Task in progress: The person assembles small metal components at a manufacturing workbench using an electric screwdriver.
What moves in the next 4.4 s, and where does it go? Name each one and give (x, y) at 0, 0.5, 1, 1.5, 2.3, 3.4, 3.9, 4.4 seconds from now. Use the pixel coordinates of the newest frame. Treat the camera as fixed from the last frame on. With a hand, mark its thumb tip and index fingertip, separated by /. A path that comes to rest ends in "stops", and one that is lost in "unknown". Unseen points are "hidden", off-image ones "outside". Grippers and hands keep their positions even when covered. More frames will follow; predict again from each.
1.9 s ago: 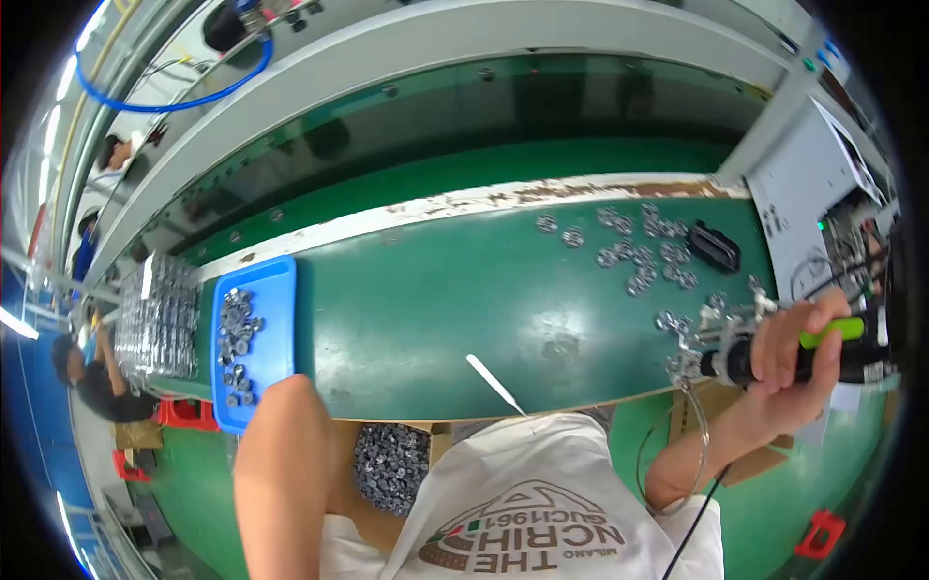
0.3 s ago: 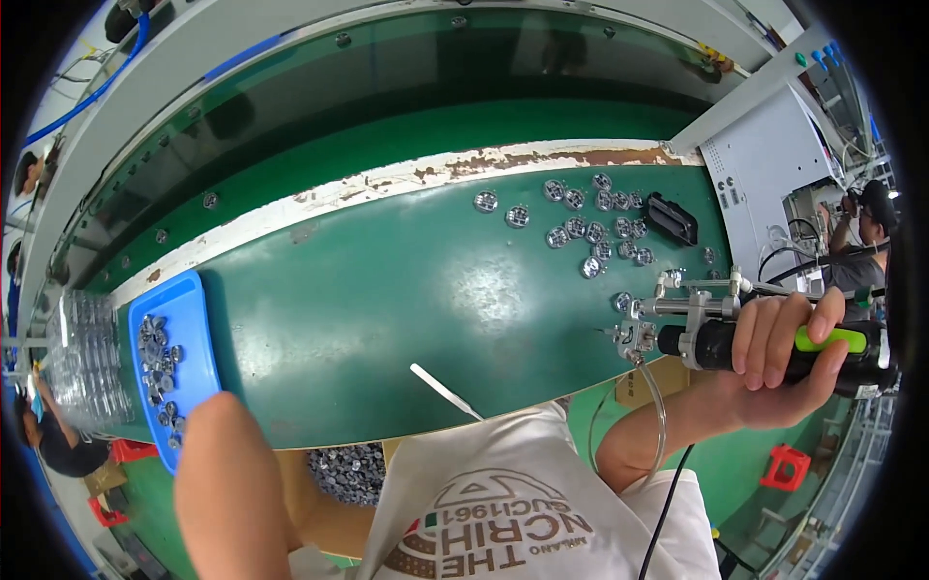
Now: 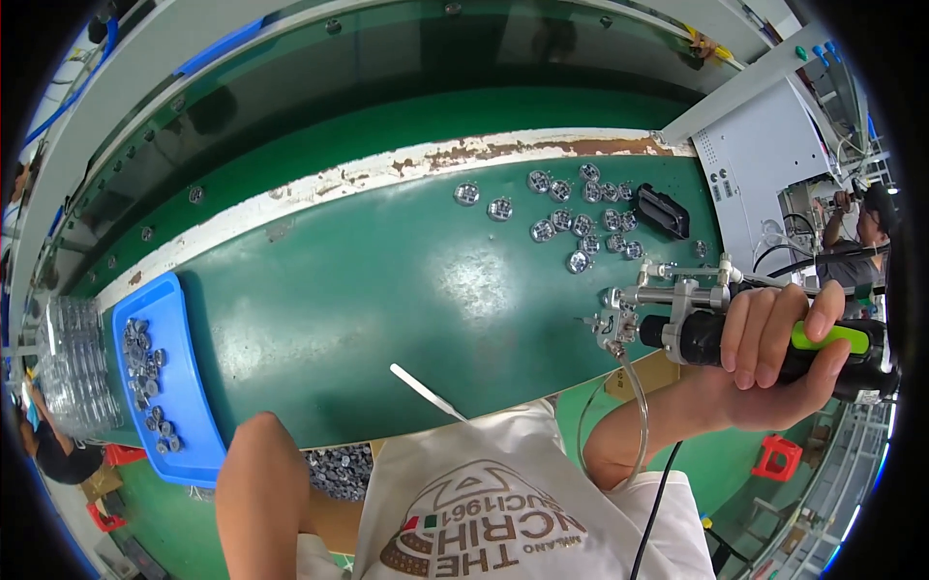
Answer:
black electric screwdriver with green trigger: (718, 339) (710, 322) (686, 295) (660, 297) (609, 290) (637, 319) (607, 324) (584, 309)
small round metal component: (196, 194) (196, 194) (228, 166) (304, 176) (499, 295) (501, 295) hidden hidden
right hand: (850, 359)/(813, 329) (829, 345)/(799, 321) (823, 319)/(787, 293) (819, 331)/(777, 290) (756, 311)/(709, 285) (830, 387)/(740, 329) (767, 422)/(677, 368) (775, 400)/(654, 355)

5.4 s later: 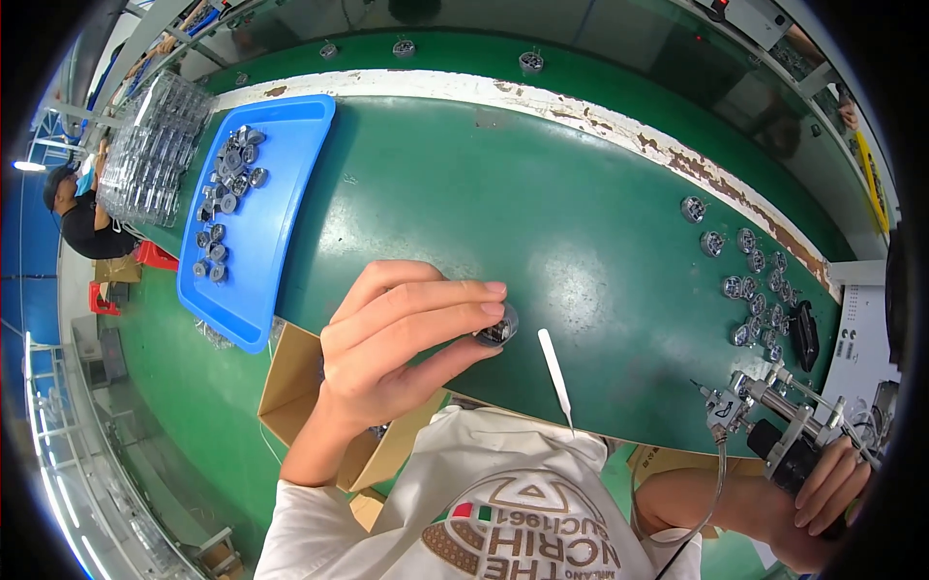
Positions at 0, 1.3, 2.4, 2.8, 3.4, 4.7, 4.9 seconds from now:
black electric screwdriver with green trigger: (795, 461) (784, 492) (799, 399) (785, 386) (777, 382) (777, 434) (777, 439)
small round metal component: (711, 242) (711, 242) (643, 314) (651, 318) stops
left hand: (483, 335)/(491, 304) (655, 308)/(672, 302) (628, 336)/(641, 315) (627, 333)/(643, 326) (624, 330)/(640, 327) (647, 315)/(652, 316) (649, 314)/(654, 314)

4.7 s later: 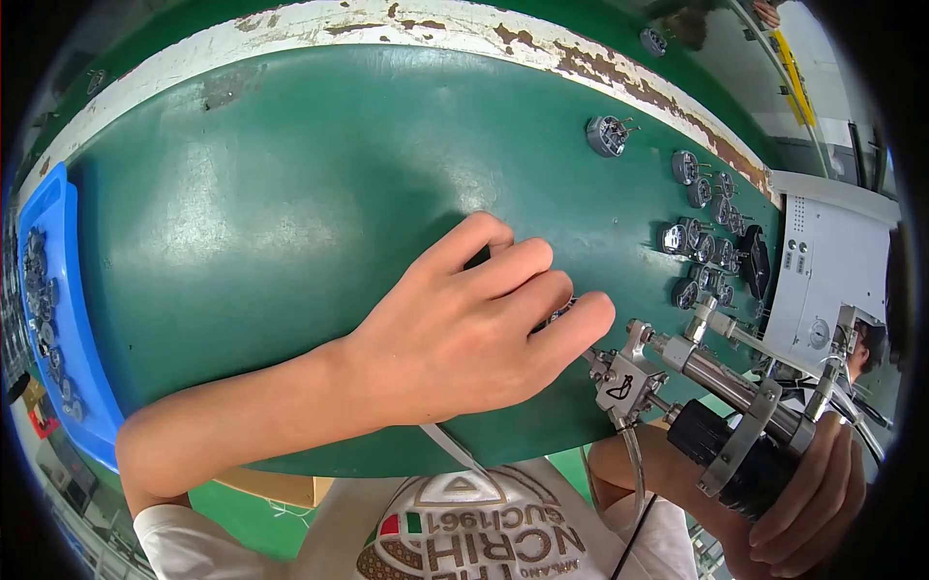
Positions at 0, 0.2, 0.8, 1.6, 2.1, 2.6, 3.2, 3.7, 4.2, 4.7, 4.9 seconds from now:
black electric screwdriver with green trigger: (750, 468) (750, 467) (764, 474) (781, 483) (782, 468) (773, 489) (799, 484) (765, 442) (749, 416) (749, 412) (759, 465)
small round metal component: (607, 136) (607, 136) (607, 136) (607, 136) (607, 136) (607, 136) (598, 116) (550, 310) (555, 316) stops
left hand: (549, 304)/(558, 316) (552, 303)/(560, 315) (554, 300)/(561, 313) (475, 307)/(501, 294) (53, 343)/(28, 321) (547, 351)/(553, 335) (575, 160)/(597, 135) (510, 328)/(539, 311) (503, 344)/(540, 321) (511, 344)/(539, 325) (517, 338)/(536, 329)

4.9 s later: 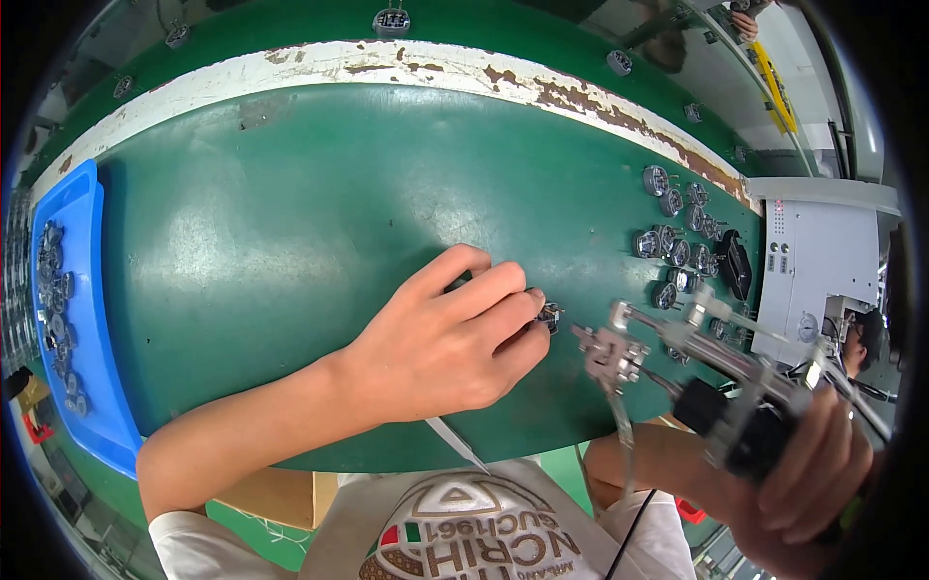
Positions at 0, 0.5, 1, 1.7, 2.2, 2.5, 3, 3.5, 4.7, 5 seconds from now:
black electric screwdriver with green trigger: (748, 435) (728, 447) (714, 434) (776, 449) (780, 444) (788, 442) (779, 422) (750, 394) (729, 407) (729, 417)
small round metal component: (546, 315) (540, 312) (447, 289) (248, 240) (112, 425) stops
small round metal component: (177, 35) (177, 35) (177, 35) (177, 35) (177, 35) outside (562, 316) (557, 314) (554, 321) (558, 323)
left hand: (509, 338)/(525, 328) (525, 316)/(534, 323) (512, 327)/(546, 309) (224, 288)/(219, 236) (228, 76)/(235, 37) (320, 4)/outside (529, 330)/(546, 319) (533, 330)/(545, 322) (527, 331)/(563, 299) (526, 331)/(565, 300)

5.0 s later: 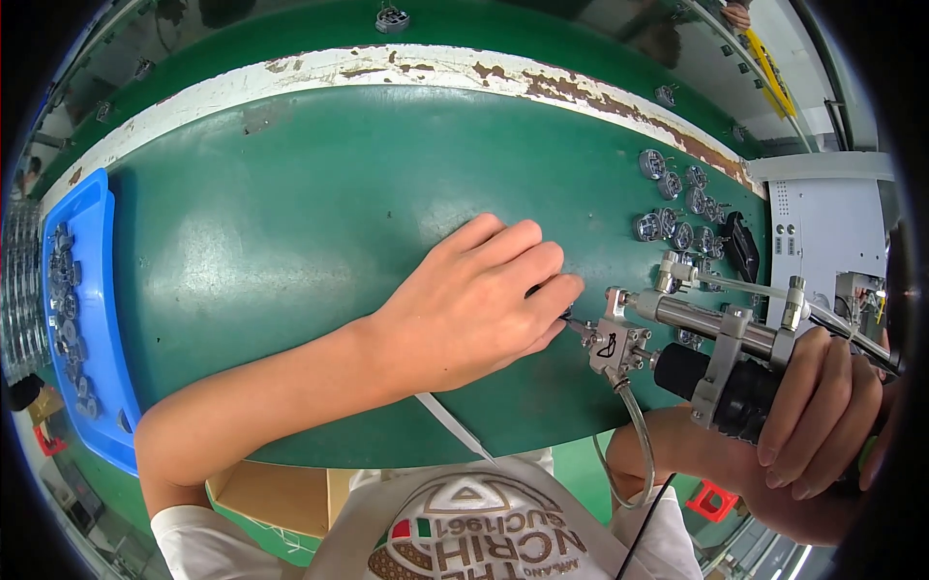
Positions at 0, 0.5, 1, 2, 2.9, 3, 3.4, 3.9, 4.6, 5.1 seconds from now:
black electric screwdriver with green trigger: (742, 397) (744, 405) (738, 393) (801, 409) (779, 381) (767, 377) (744, 367) (766, 385) (743, 416) (736, 410)
small round metal component: (563, 312) hidden hidden (89, 306) stops
small round metal component: (392, 19) (392, 19) (392, 19) (392, 19) (558, 303) (559, 304) (561, 305) (561, 307) hidden hidden
left hand: (532, 323)/(568, 288) (530, 326)/(566, 289) (526, 327)/(561, 290) (342, 60)/(352, 24) (543, 326)/(548, 316) (545, 328)/(547, 318) (544, 327)/(547, 319) (545, 328)/(550, 317) (538, 330)/(570, 296) (533, 334)/(567, 298)

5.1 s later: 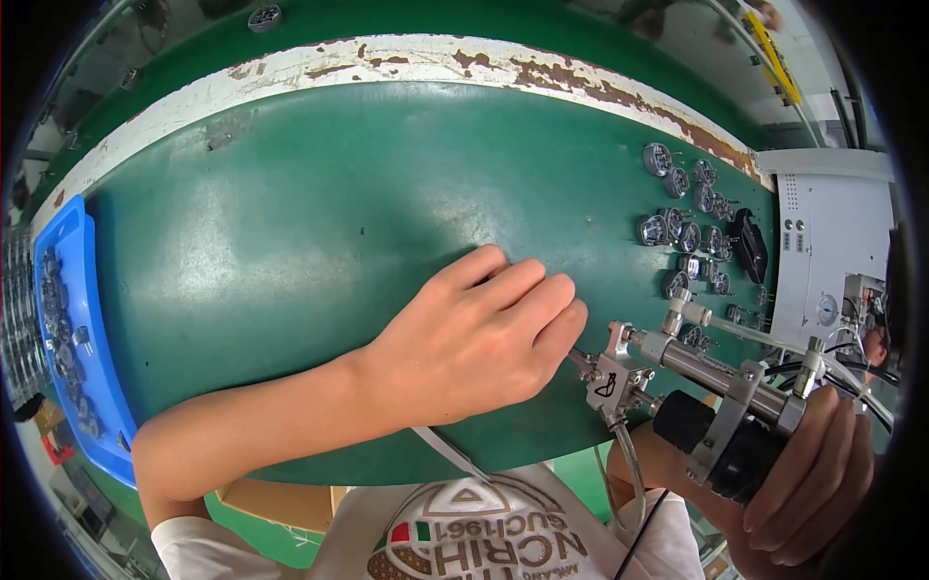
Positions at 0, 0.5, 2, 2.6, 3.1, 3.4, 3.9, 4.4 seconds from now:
black electric screwdriver with green trigger: (739, 454) (747, 458) hidden (766, 481) (767, 484) (750, 466) (748, 457) (739, 432)
left hand: (529, 345)/(565, 309) (531, 347)/(565, 311) (548, 343)/(583, 318) (543, 341)/(552, 341) (546, 350)/(571, 336) (535, 341)/(577, 309) (530, 340)/(566, 309) (533, 341)/(562, 314)

